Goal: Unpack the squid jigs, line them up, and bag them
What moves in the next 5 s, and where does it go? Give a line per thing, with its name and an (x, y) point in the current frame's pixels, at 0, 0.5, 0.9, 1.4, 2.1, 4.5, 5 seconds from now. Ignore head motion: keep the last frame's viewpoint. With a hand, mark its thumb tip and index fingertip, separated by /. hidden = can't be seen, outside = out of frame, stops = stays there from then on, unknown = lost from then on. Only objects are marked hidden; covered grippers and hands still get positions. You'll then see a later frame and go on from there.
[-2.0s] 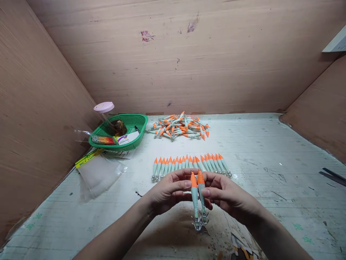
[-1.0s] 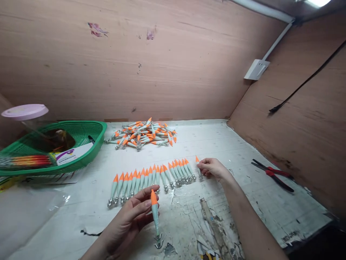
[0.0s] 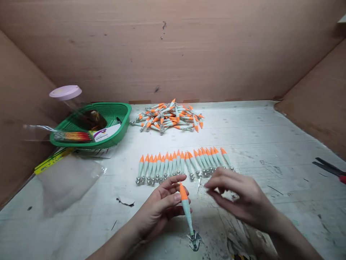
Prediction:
orange-tipped pale green squid jig: (187, 209) (186, 219) (188, 194) (185, 198) (184, 197) hidden (182, 190)
left hand: (184, 195)/(185, 178) (186, 199)/(190, 188) (187, 205)/(192, 191) (185, 198)/(187, 195) (180, 193)/(183, 191) unknown
right hand: (215, 188)/(209, 191) (192, 210)/(180, 209) (192, 198)/(195, 201) (186, 207)/(194, 211) (187, 207)/(192, 210) unknown

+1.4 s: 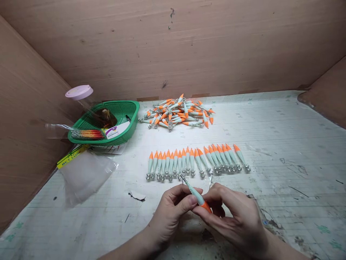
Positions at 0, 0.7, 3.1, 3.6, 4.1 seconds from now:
orange-tipped pale green squid jig: (197, 196) (195, 195) hidden (193, 188) (193, 190)
left hand: (197, 196)/(199, 193) (192, 191)/(195, 189) unknown

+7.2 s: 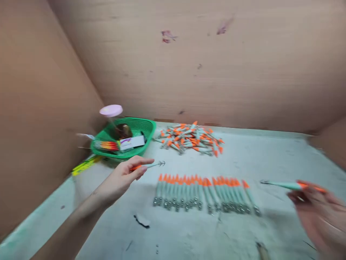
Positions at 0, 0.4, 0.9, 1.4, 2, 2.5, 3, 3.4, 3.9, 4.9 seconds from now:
orange-tipped pale green squid jig: (147, 166) (218, 213) (241, 244) (237, 256) (236, 257) (238, 259) (240, 257) (239, 257) hidden hidden
left hand: (152, 166)/(155, 162) (218, 208)/(212, 195) (240, 226)/(234, 217) (240, 229)/(240, 222) (243, 236)/(242, 224) (244, 237)/(242, 224) (240, 234)/(240, 217) (239, 234)/(238, 216) (192, 189)/(191, 178) (191, 159)/(195, 157)

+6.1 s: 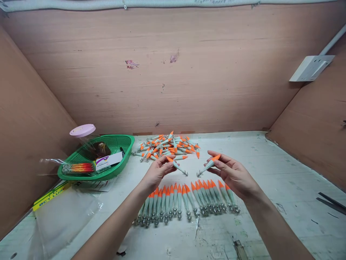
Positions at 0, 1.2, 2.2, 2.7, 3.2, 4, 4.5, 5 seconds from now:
orange-tipped pale green squid jig: (176, 165) (129, 206) hidden hidden hidden hidden hidden hidden
orange-tipped pale green squid jig: (209, 165) (239, 198) (231, 195) stops
orange-tipped pale green squid jig: hidden hidden (210, 159) (231, 156) (227, 158) (226, 160) (232, 161) (224, 182)
orange-tipped pale green squid jig: hidden hidden hidden hidden hidden (192, 130) (207, 154) (211, 187)
left hand: (175, 162)/(176, 158) (135, 200)/(132, 193) (192, 151)/(195, 151) (193, 155)/(195, 152) (193, 149)/(195, 152) (191, 128)/(194, 129) (204, 141)/(203, 141) (208, 175)/(207, 166)
right hand: (216, 160)/(209, 154) (226, 187)/(232, 188) (211, 162)/(210, 163) (227, 155)/(226, 155) (228, 157)/(229, 157) (227, 157)/(226, 155) (231, 158)/(227, 155) (222, 177)/(214, 168)

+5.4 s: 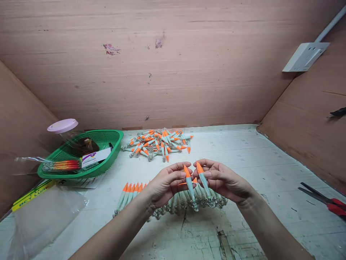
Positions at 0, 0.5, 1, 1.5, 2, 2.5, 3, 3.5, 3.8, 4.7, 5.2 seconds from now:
orange-tipped pale green squid jig: (203, 180) (143, 163) (111, 197) (114, 198) stops
orange-tipped pale green squid jig: (190, 184) (131, 167) (110, 198) (110, 197) stops
orange-tipped pale green squid jig: (176, 169) (176, 169) (176, 169) (176, 169) (175, 171) (186, 162) (199, 180) (195, 197) (225, 193) hidden hidden
orange-tipped pale green squid jig: hidden hidden hidden hidden hidden (166, 156) (159, 176) (182, 197) (219, 193) hidden hidden
left hand: (186, 173)/(188, 165) (134, 159)/(129, 157) (115, 188)/(114, 184) (129, 173)/(133, 170) (166, 149)/(167, 145) (168, 155)/(169, 155) (166, 172)/(161, 162) (186, 185)/(183, 180) (220, 181)/(215, 179) (155, 177)/(159, 173) (164, 149)/(163, 145)
right hand: (205, 175)/(197, 166) (144, 160)/(149, 154) (115, 190)/(118, 177) (162, 166)/(157, 170) (181, 169)/(176, 171) (185, 163)/(185, 161) (199, 179)/(194, 174) (197, 191)/(191, 187) (220, 185)/(219, 185) (213, 169)/(212, 171) (178, 147)/(176, 148)

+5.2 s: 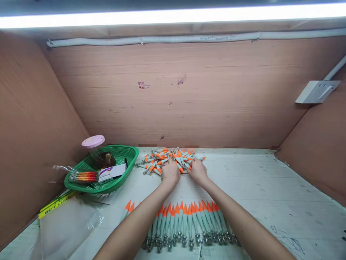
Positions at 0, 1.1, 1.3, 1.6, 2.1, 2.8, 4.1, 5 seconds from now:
orange-tipped pale green squid jig: hidden (173, 166) (174, 177) (171, 206) (139, 215) (139, 190) (139, 192) hidden
orange-tipped pale green squid jig: hidden (194, 151) (192, 170) (181, 211) (150, 220) (145, 190) (143, 191) hidden
left hand: (177, 170)/(176, 165) (174, 161)/(172, 161) (176, 172)/(176, 170) (173, 199)/(175, 194) (144, 212)/(148, 206) (141, 185)/(142, 183) (160, 153)/(163, 147) (165, 162)/(164, 162)
right hand: (191, 168)/(189, 169) (198, 149)/(199, 149) (199, 164)/(198, 157) (187, 194)/(181, 178) (147, 206)/(155, 199) (146, 174)/(147, 177) (164, 154)/(162, 155) (170, 146)/(172, 148)

